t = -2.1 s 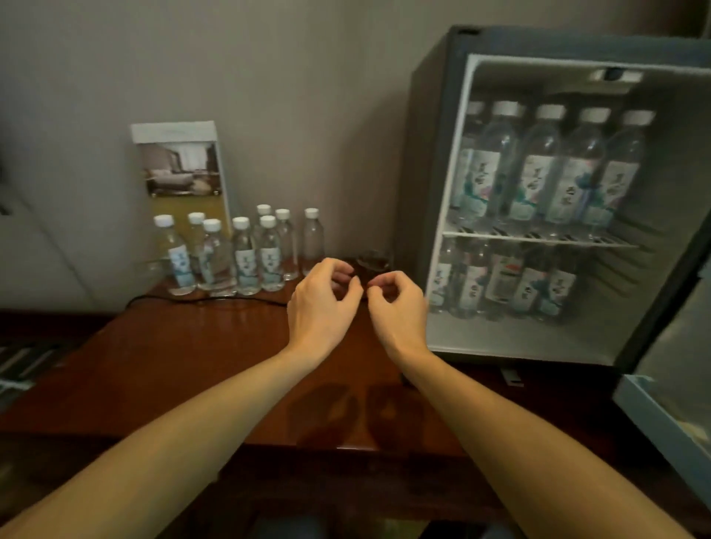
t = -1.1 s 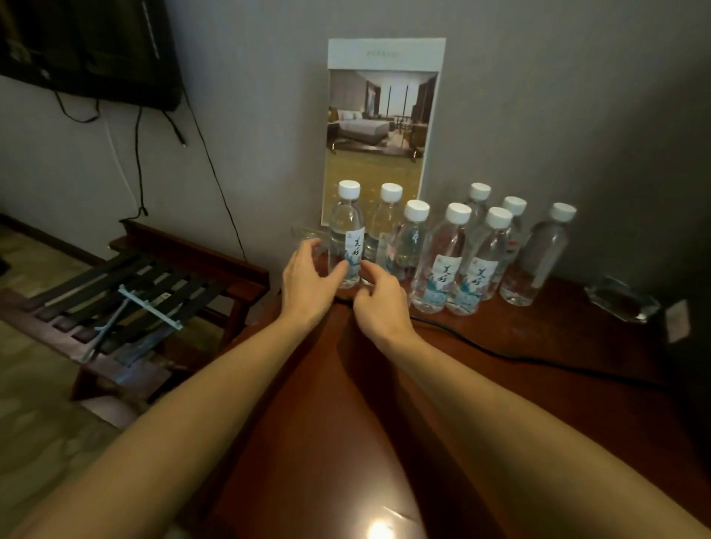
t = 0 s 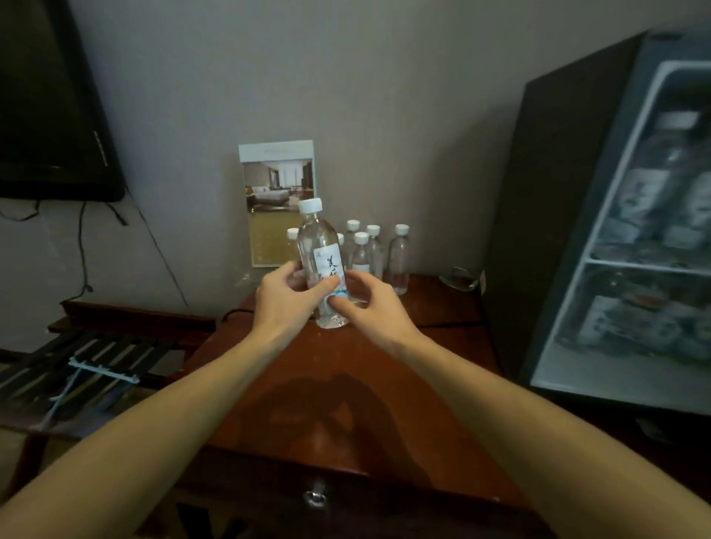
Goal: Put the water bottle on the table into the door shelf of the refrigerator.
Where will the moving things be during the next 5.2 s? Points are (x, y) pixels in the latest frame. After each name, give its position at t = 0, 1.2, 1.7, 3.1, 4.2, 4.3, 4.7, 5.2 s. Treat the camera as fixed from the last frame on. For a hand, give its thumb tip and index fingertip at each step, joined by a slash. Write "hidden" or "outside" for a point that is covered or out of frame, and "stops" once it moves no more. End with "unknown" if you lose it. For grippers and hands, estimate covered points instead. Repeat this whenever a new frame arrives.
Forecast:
clear water bottle with white cap: (322, 264) outside outside outside stops
clear water bottle with white cap: (309, 272) (309, 272) (309, 272) (309, 272) (309, 272) (308, 274) (308, 266) (385, 251)
left hand: (334, 282)/(326, 269) outside outside (510, 254)/(505, 246) (317, 289)/(300, 277) (318, 283)/(302, 277) (323, 277)/(303, 271) (403, 274)/(380, 259)
right hand: (325, 297)/(345, 271) outside outside (526, 271)/(530, 263) (301, 263)/(309, 248) (297, 263)/(310, 246) (298, 253)/(314, 235) (373, 234)/(392, 230)

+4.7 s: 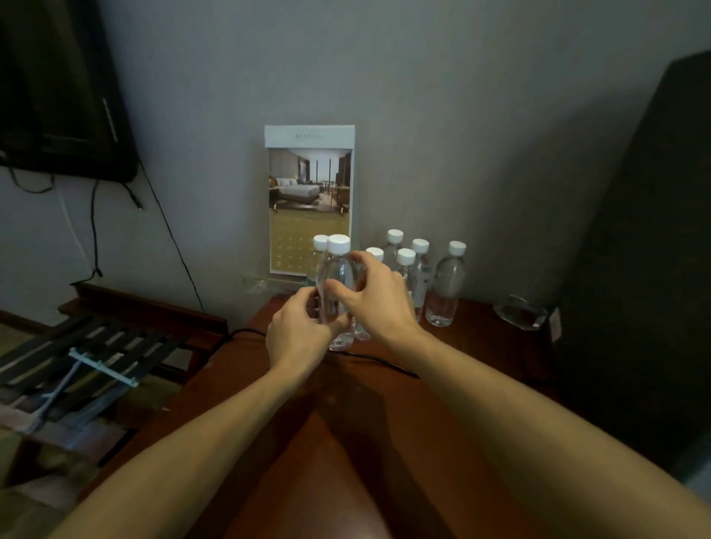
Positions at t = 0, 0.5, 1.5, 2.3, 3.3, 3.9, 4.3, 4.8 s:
clear water bottle with white cap: (338, 292) (498, 340) hidden hidden hidden hidden hidden hidden
left hand: (356, 311)/(330, 297) (505, 368)/(455, 325) unknown
right hand: (327, 278)/(349, 252) (461, 298)/(485, 284) unknown

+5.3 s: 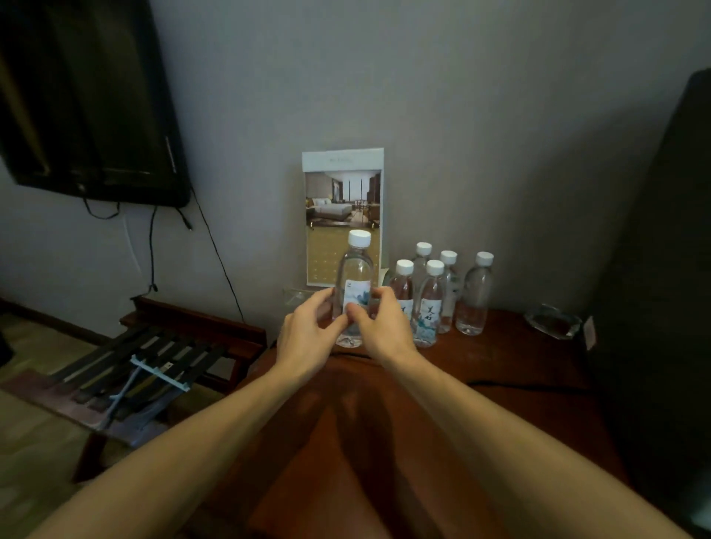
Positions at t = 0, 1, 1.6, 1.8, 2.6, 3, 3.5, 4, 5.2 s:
clear water bottle with white cap: (401, 292) (401, 292) (401, 292) (401, 292) (401, 292) (401, 292) (401, 292) (401, 292) (489, 315)

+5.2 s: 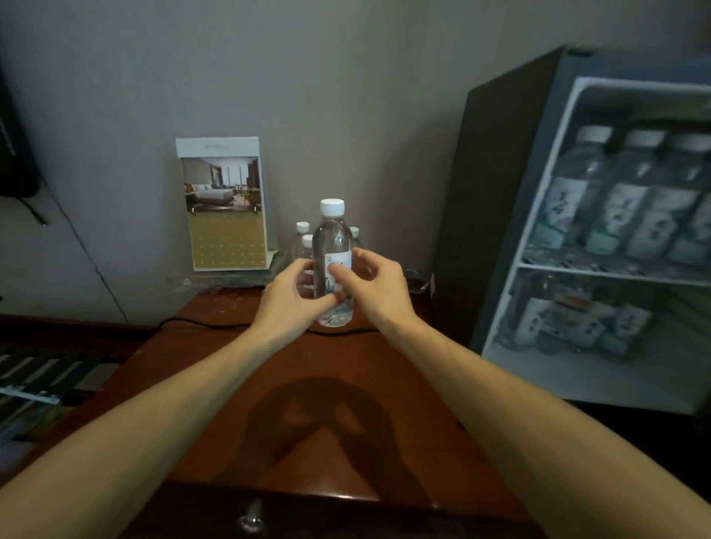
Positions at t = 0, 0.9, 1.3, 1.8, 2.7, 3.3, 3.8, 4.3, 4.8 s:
clear water bottle with white cap: (333, 263) outside outside hidden hidden hidden hidden hidden hidden
clear water bottle with white cap: (308, 251) (308, 251) (308, 251) (308, 251) (308, 251) (308, 251) (308, 251) (306, 270) (312, 265)
left hand: (346, 297)/(331, 269) outside outside unknown
right hand: (333, 265)/(337, 253) outside outside unknown

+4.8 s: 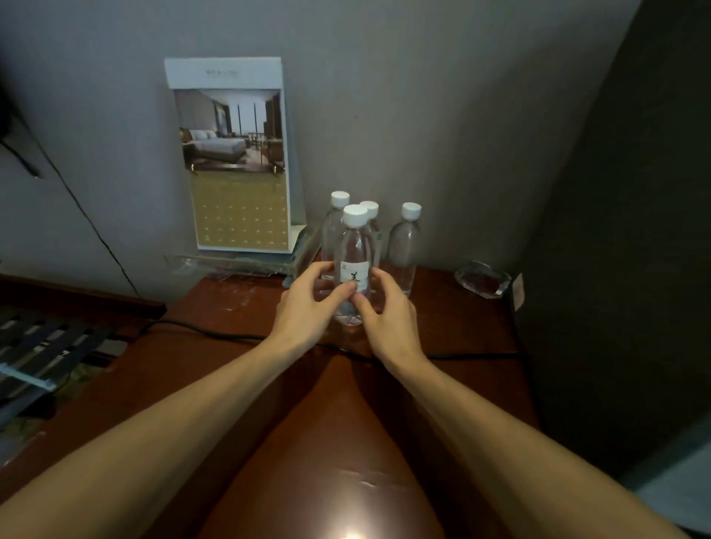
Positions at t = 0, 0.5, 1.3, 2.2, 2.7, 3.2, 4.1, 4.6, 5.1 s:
clear water bottle with white cap: (353, 264) (504, 281) hidden hidden hidden hidden hidden hidden hidden
clear water bottle with white cap: (403, 249) (403, 249) (403, 249) (403, 249) (403, 249) (403, 249) (403, 249) (402, 250) (420, 274)
left hand: (355, 283)/(345, 267) (514, 324)/(482, 275) unknown
right hand: (351, 289)/(365, 266) (491, 335)/(518, 283) unknown

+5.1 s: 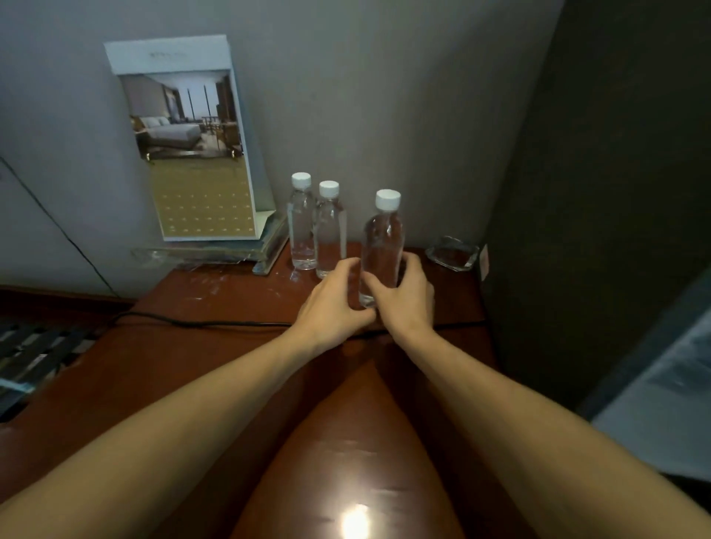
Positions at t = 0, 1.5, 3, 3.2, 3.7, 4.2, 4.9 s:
clear water bottle with white cap: (329, 230) (329, 230) (329, 230) (329, 230) (329, 230) (331, 231) (394, 265)

